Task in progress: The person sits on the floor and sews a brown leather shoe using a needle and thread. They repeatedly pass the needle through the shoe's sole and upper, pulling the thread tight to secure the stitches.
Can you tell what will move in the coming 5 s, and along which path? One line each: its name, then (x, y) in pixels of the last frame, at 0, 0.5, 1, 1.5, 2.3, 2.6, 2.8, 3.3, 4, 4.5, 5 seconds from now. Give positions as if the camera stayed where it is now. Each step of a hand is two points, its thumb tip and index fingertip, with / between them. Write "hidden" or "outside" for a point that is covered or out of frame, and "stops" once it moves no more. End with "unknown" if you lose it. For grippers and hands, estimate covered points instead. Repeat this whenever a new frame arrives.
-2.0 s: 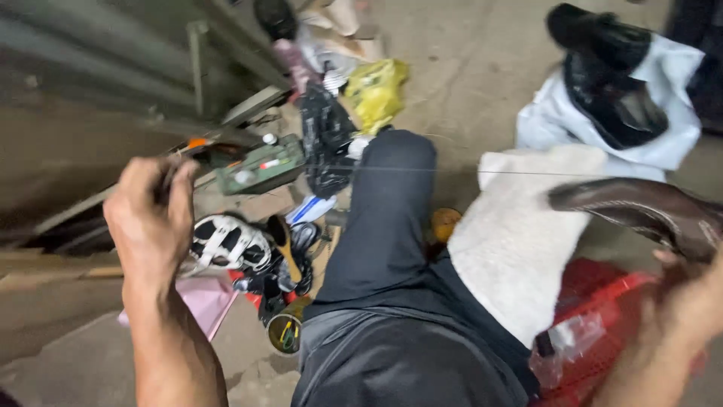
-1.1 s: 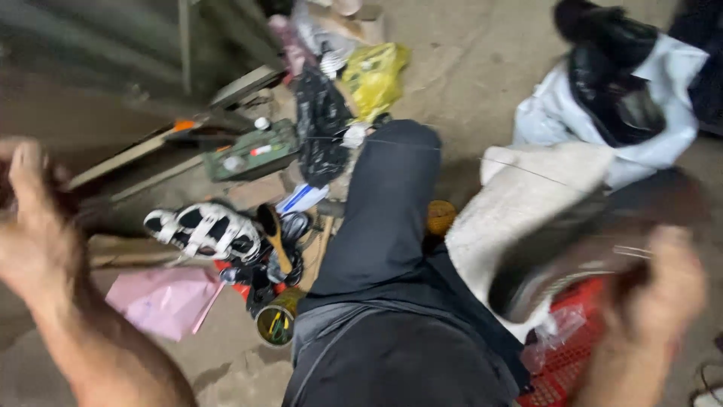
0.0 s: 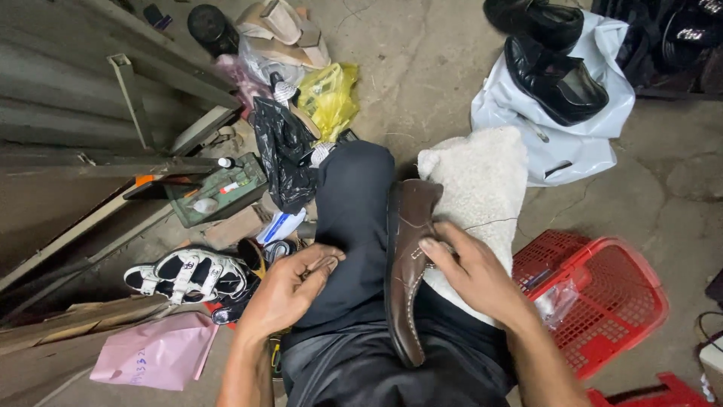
brown leather shoe: (409, 266) (414, 255) (414, 255) (414, 255) (418, 282) (479, 231) (518, 205) (528, 206) (529, 207) (513, 236) (462, 312)
metal sewing needle (awl): (328, 265) (338, 258) (347, 252) (379, 239) (372, 271) (353, 265) (371, 259) (390, 287) (389, 285) (382, 274) (393, 181)
thin dark thread: (488, 223) (452, 227) (470, 235) (478, 262) (490, 224) hidden hidden hidden hidden hidden hidden
left hand: (326, 269)/(343, 257) (327, 251)/(340, 253) (358, 252)/(371, 251) (383, 242)/(395, 238) (384, 267)/(397, 260) (386, 253)/(393, 254) (405, 249)/(412, 253) (417, 280)/(428, 276) (418, 279)/(429, 277) (414, 267)/(422, 270) (429, 190)/(393, 197)
right hand: (427, 243)/(430, 238) (479, 244)/(464, 242) (529, 209)/(539, 237) (620, 282)/(624, 246) (420, 254)/(437, 274) (492, 234)/(485, 242) (542, 205)/(534, 207) (562, 201)/(544, 218) (573, 200)/(556, 214) (581, 206)/(554, 186) (485, 353)/(516, 347)

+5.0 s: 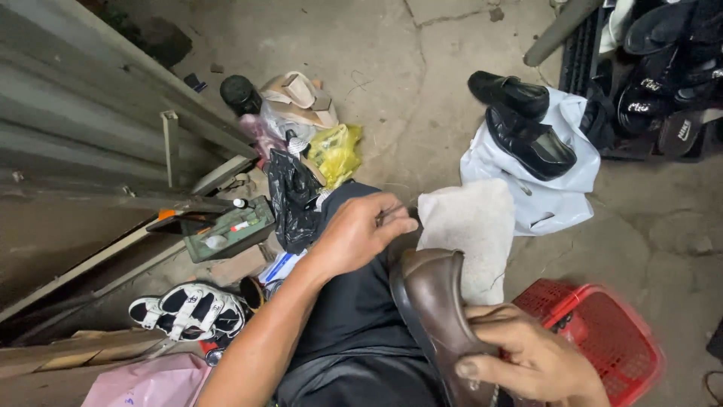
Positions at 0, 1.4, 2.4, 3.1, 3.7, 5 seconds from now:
brown leather shoe: (441, 328) (553, 268) (554, 234) (523, 211) (582, 211) (411, 293)
metal sewing needle (awl): (384, 215) (228, 294) hidden hidden hidden (237, 286)
thin dark thread: hidden (440, 227) (433, 262) (482, 286) hidden (481, 263)
left hand: (414, 224)/(384, 229) (250, 277)/(247, 275) (416, 252)/(432, 233) (411, 251)/(419, 221) (426, 300)/(435, 304) (241, 306)/(240, 298)
right hand: (458, 361)/(488, 362) (593, 248)/(580, 264) (604, 239)/(580, 242) (588, 205)/(556, 207) (622, 219)/(598, 221) (411, 290)/(409, 259)

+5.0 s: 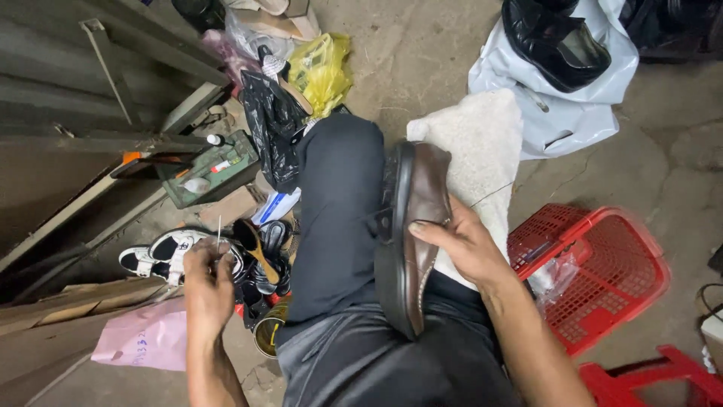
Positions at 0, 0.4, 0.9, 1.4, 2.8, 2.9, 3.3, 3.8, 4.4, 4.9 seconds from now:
brown leather shoe: (413, 232) (417, 227) (421, 224) (422, 222) (424, 214) (425, 213) (427, 209) (426, 207) (393, 203) (344, 283)
metal sewing needle (awl): (219, 235) (376, 237) (389, 225) (398, 223) (394, 215) (398, 214) hidden hidden hidden hidden
left hand: (227, 256)/(226, 247) (342, 265)/(359, 239) (355, 251)/(375, 229) (363, 249)/(385, 227) (369, 241)/(393, 217) (369, 242)/(398, 216) (369, 250)/(400, 213) (380, 228)/(406, 205) (355, 218)/(363, 215) (329, 234)/(326, 250)
right hand: (414, 230)/(410, 195) (430, 229)/(419, 204) (426, 246)/(424, 196) (429, 242)/(424, 191) (429, 233)/(414, 199) (431, 232)/(417, 201) (432, 229)/(418, 194) (430, 229)/(417, 191) (409, 263)/(406, 218) (365, 347)/(345, 332)

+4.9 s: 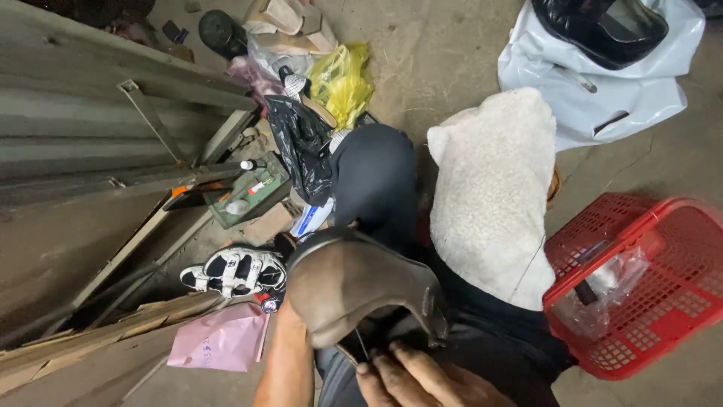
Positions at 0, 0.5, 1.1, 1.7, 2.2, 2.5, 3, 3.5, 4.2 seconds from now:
brown leather shoe: (364, 311) (381, 264) (433, 242) (425, 244) (429, 247) (431, 254) (434, 258) (439, 260) (441, 256)
metal sewing needle (awl): hidden hidden (399, 229) (392, 231) (395, 235) (398, 237) hidden hidden (402, 247)
thin dark thread: (529, 267) (506, 264) (493, 227) (498, 190) (467, 208) hidden hidden hidden hidden
left hand: (348, 259)/(349, 273) (353, 259)/(359, 264) (388, 240)/(399, 227) (389, 232)/(402, 233) (392, 235)/(400, 244) (394, 237)/(399, 250) (395, 242)/(392, 263) (399, 255)/(402, 262) (406, 253)/(407, 250)
right hand: (383, 380)/(362, 366) (412, 348)/(384, 329) (569, 251)/(554, 264) (579, 172)/(565, 185) (452, 223)/(439, 214) (447, 233)/(431, 212) (449, 234)/(436, 212) (454, 247)/(439, 211) (479, 240)/(454, 223)

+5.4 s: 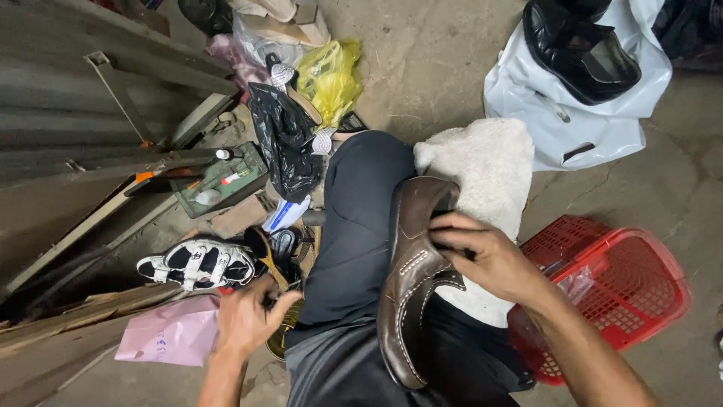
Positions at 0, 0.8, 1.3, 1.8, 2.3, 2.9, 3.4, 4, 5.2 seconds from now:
brown leather shoe: (416, 277) (422, 265) (433, 269) (432, 280) (417, 277) (422, 271) (420, 272) (412, 268) (414, 260)
metal sewing needle (awl): (282, 292) (390, 286) (409, 321) (402, 274) (385, 312) (386, 272) hidden hidden (369, 263)
thin dark thread: hidden hidden hidden (389, 236) (391, 249) (392, 239) (363, 249) hidden (488, 239)
left hand: (302, 293)/(276, 302) (419, 307)/(390, 254) (419, 331)/(401, 271) (392, 260)/(401, 256) (387, 290)/(369, 313) (368, 254)/(374, 246) (317, 303)/(312, 307) (166, 366)/(162, 373) (379, 263)/(394, 250)
right hand: (446, 253)/(430, 242) (574, 202)/(572, 229) (437, 226)/(437, 231) (462, 225)/(459, 226) (436, 213)/(433, 219) (449, 213)/(445, 215) (444, 215)/(441, 213) (435, 224)/(430, 220) (432, 280)/(433, 285)

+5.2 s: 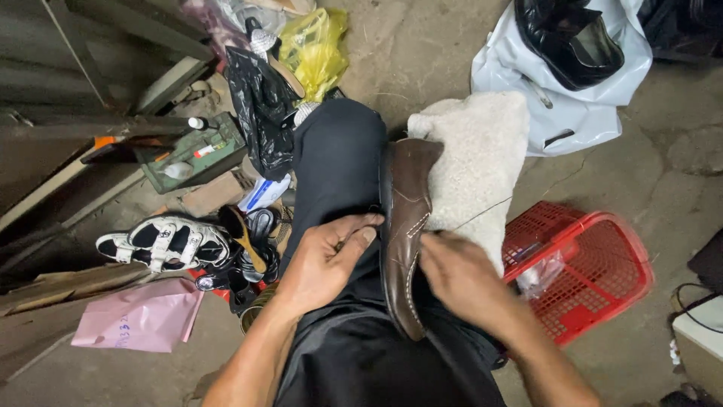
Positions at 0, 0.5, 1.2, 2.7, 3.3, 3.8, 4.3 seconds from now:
brown leather shoe: (407, 232) (405, 246) (426, 243) (406, 239) (373, 219) (388, 244) (409, 240)
metal sewing needle (awl): (359, 235) (371, 257) (386, 269) (349, 278) (298, 272) (306, 274) (358, 251)
thin dark thread: (477, 215) (455, 238) (495, 248) (483, 230) stops
left hand: (371, 234)/(385, 222) (350, 264)/(368, 232) (367, 264)/(390, 241) (352, 278)/(369, 246) (310, 265)/(326, 235) (298, 276)/(318, 251) (325, 291)/(341, 254)
right hand: (422, 255)/(422, 260) (495, 240)/(490, 268) (563, 223)/(567, 237) (414, 256)/(420, 224) (365, 249)/(360, 247) (375, 256)/(381, 234) (417, 267)/(422, 264)

